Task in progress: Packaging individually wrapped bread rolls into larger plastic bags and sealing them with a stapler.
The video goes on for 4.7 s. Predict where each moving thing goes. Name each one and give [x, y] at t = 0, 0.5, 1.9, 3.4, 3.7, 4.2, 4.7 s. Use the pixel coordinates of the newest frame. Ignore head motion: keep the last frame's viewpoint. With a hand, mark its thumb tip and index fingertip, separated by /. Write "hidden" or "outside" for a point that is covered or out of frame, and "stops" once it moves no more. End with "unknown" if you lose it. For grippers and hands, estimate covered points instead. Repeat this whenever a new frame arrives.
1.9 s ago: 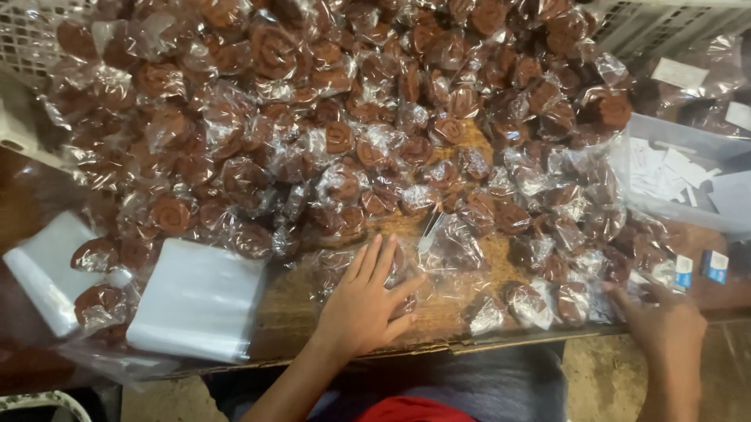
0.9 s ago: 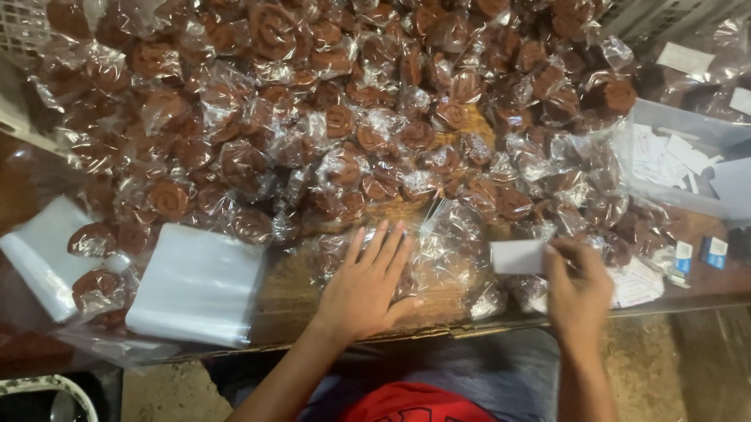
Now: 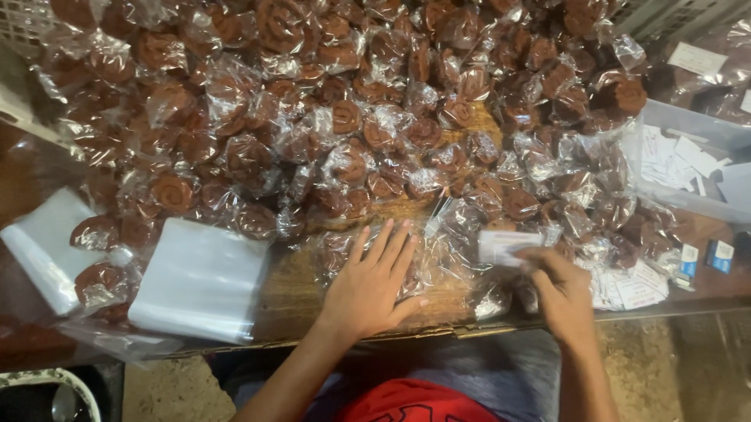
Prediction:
clear plastic bag filled with rolls: [385, 260] [385, 260] [382, 257] [405, 258] [409, 248] [425, 262] [434, 267]
white paper label: [508, 247] [456, 246] [417, 254] [392, 273] [408, 279] hidden hidden
left hand: [430, 301]/[414, 238] [433, 304]/[412, 232] [417, 304]/[390, 222] [416, 296]/[372, 199] [401, 281]/[386, 234] [382, 263]/[391, 256] [376, 266]/[411, 276]
right hand: [527, 265]/[515, 254] [461, 242]/[476, 230] [420, 260]/[435, 241] [435, 268]/[434, 270] [494, 261]/[484, 252] [467, 260]/[483, 249] [595, 354]/[578, 307]

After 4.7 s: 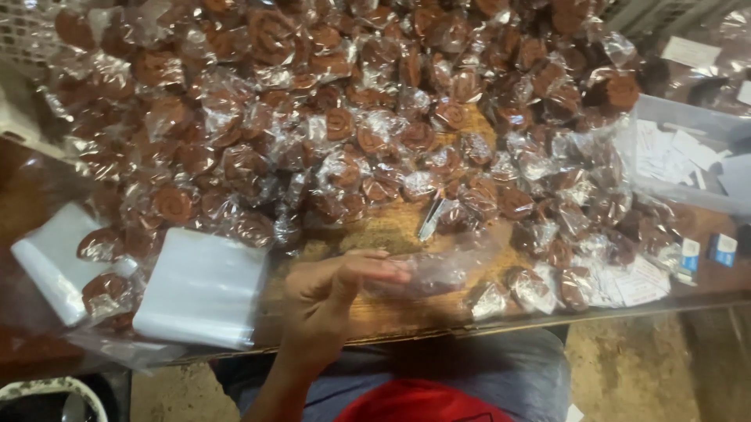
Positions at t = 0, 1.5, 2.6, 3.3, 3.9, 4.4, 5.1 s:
clear plastic bag filled with rolls: [422, 270] [436, 294] [421, 301] [414, 277] [420, 284] [421, 279] [414, 278]
small metal stapler: [431, 217] [431, 217] [431, 217] [431, 217] [431, 217] [432, 230] [458, 289]
left hand: [362, 270]/[399, 279] [435, 306]/[427, 300] [414, 297]/[410, 273] [409, 263]/[410, 253] [420, 301]/[416, 290] [419, 288]/[419, 279] [430, 279]/[427, 279]
right hand: [587, 352]/[568, 306] [430, 350]/[425, 320] [427, 309]/[435, 286] [424, 281]/[434, 253] [436, 255]/[424, 249] [450, 253]/[443, 228] [444, 308]/[445, 274]

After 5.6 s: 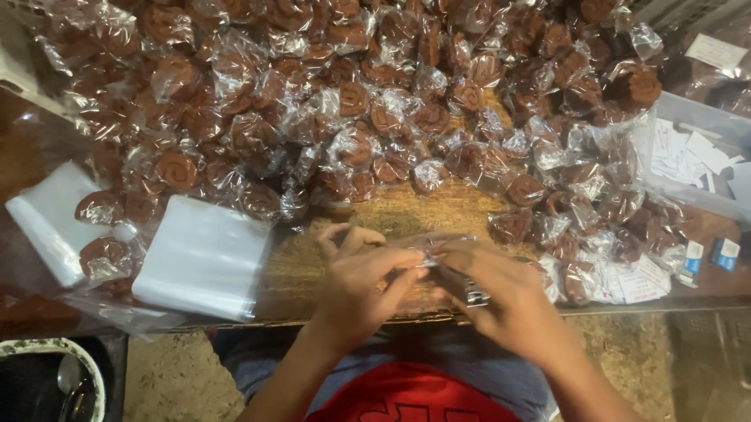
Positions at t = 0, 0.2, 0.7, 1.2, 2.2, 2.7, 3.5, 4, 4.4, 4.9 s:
clear plastic bag filled with rolls: [417, 260] [417, 258] [387, 246] [401, 267] hidden hidden hidden hidden hidden hidden
white paper label: hidden hidden [401, 269] [415, 278] hidden hidden hidden hidden hidden hidden
small metal stapler: [459, 282] [455, 292] [522, 236] [460, 243] [447, 235] [470, 203] stops
clear plastic bag: hidden hidden hidden hidden [243, 253] [403, 269] [387, 277] [393, 273] [392, 276] [386, 274]
wrapped brown bread roll: hidden hidden hidden hidden hidden hidden [475, 62] [468, 50] [444, 72] [455, 233]
left hand: [422, 272]/[417, 264] [416, 273]/[412, 267] [408, 255]/[379, 241] [399, 247]/[401, 245] [262, 245]/[263, 238] [383, 228]/[367, 196] [363, 245]/[363, 244] [369, 236]/[355, 258] [363, 237]/[367, 232] [374, 244]/[360, 243]
right hand: [443, 281]/[433, 268] [436, 287]/[428, 277] [493, 248]/[504, 237] [419, 298]/[430, 246] [466, 268]/[470, 240] [438, 288]/[425, 289] [475, 185]/[476, 164] [463, 47]/[463, 41] [432, 88]/[460, 36] [453, 248]/[444, 230]

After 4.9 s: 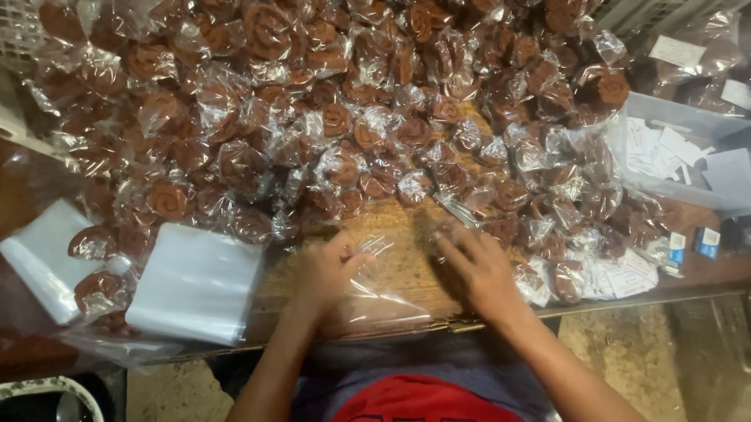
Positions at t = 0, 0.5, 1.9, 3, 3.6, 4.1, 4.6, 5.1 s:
clear plastic bag: [381, 287] [391, 303] [395, 307] [397, 291] stops
wrapped brown bread roll: [446, 243] [436, 243] [421, 301] [410, 285] stops
left hand: [368, 259]/[354, 259] [402, 324]/[375, 282] [376, 294]/[376, 313] [360, 266]/[369, 248] [358, 265]/[370, 250] [360, 265]/[373, 250] [360, 264]/[374, 250] [360, 262]/[379, 256]
right hand: [445, 257]/[434, 240] [434, 260]/[441, 233] [428, 313]/[422, 283] [415, 276]/[396, 284] [480, 136]/[490, 119] [473, 85]/[469, 79] [476, 144]/[482, 142] [450, 118]/[464, 102]

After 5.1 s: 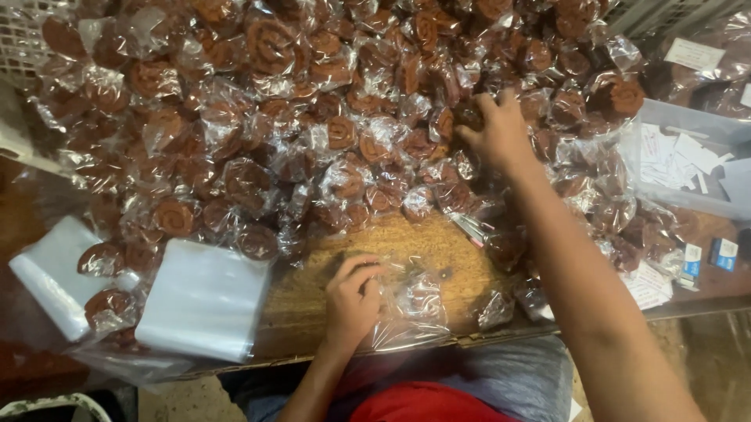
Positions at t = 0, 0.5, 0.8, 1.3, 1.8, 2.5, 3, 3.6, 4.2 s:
clear plastic bag: [407, 305] [398, 302] [395, 316] [398, 301] [393, 275] [387, 269] [386, 269] [386, 269] [378, 274]
wrapped brown bread roll: [419, 294] [419, 294] [419, 294] [407, 312] [404, 294] [403, 293] [403, 293] [403, 293] hidden
wrapped brown bread roll: [472, 117] [423, 234] [389, 288] [399, 269] [408, 253] [397, 256] stops
wrapped brown bread roll: hidden hidden hidden hidden [566, 152] [566, 152] [566, 152] [562, 152] [526, 208]
left hand: [366, 279]/[385, 272] [387, 277]/[389, 258] [375, 272]/[382, 255] [400, 239]/[401, 208] [416, 311]/[382, 257] [420, 292]/[399, 250] [418, 290]/[400, 253] [419, 292]/[400, 253] [431, 295]/[427, 287]
right hand: [457, 130]/[471, 113] [406, 242]/[419, 211] [374, 291]/[365, 283] [408, 263]/[407, 277] [426, 282]/[426, 290] [485, 206]/[484, 200] [580, 180]/[553, 140] [552, 157]/[565, 139] [521, 194]/[523, 183]

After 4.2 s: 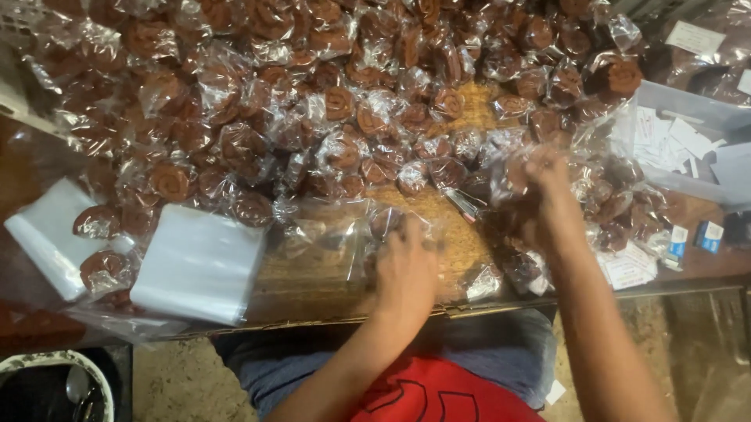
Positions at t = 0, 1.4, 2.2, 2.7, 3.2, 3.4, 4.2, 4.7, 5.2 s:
clear plastic bag: [370, 240] [384, 257] [394, 251] [402, 254] [404, 256] [404, 256] [404, 256] [404, 256] [394, 256]
wrapped brown bread roll: hidden [347, 265] [337, 266] stops
wrapped brown bread roll: [387, 225] [362, 230] [348, 229] [340, 228] stops
wrapped brown bread roll: [516, 176] [388, 264] [401, 252] hidden hidden hidden hidden [371, 256] [371, 256]
wrapped brown bread roll: hidden [500, 136] [500, 136] [500, 136] [500, 136] [500, 136] [493, 119] [497, 131] [522, 213]
left hand: [421, 262]/[417, 255] [507, 344]/[521, 295] [403, 255]/[385, 213] [398, 272]/[381, 223] [404, 271]/[381, 222] [404, 269]/[381, 222] [402, 267]/[382, 222] [501, 316]/[499, 281] [472, 290]/[463, 283]
right hand: [512, 160]/[514, 153] [407, 257]/[396, 236] [399, 242]/[409, 248] [437, 267]/[429, 247] [502, 153]/[512, 145] [489, 143]/[490, 127] [496, 120]/[506, 139] [485, 145]/[504, 127] [544, 199]/[538, 180]

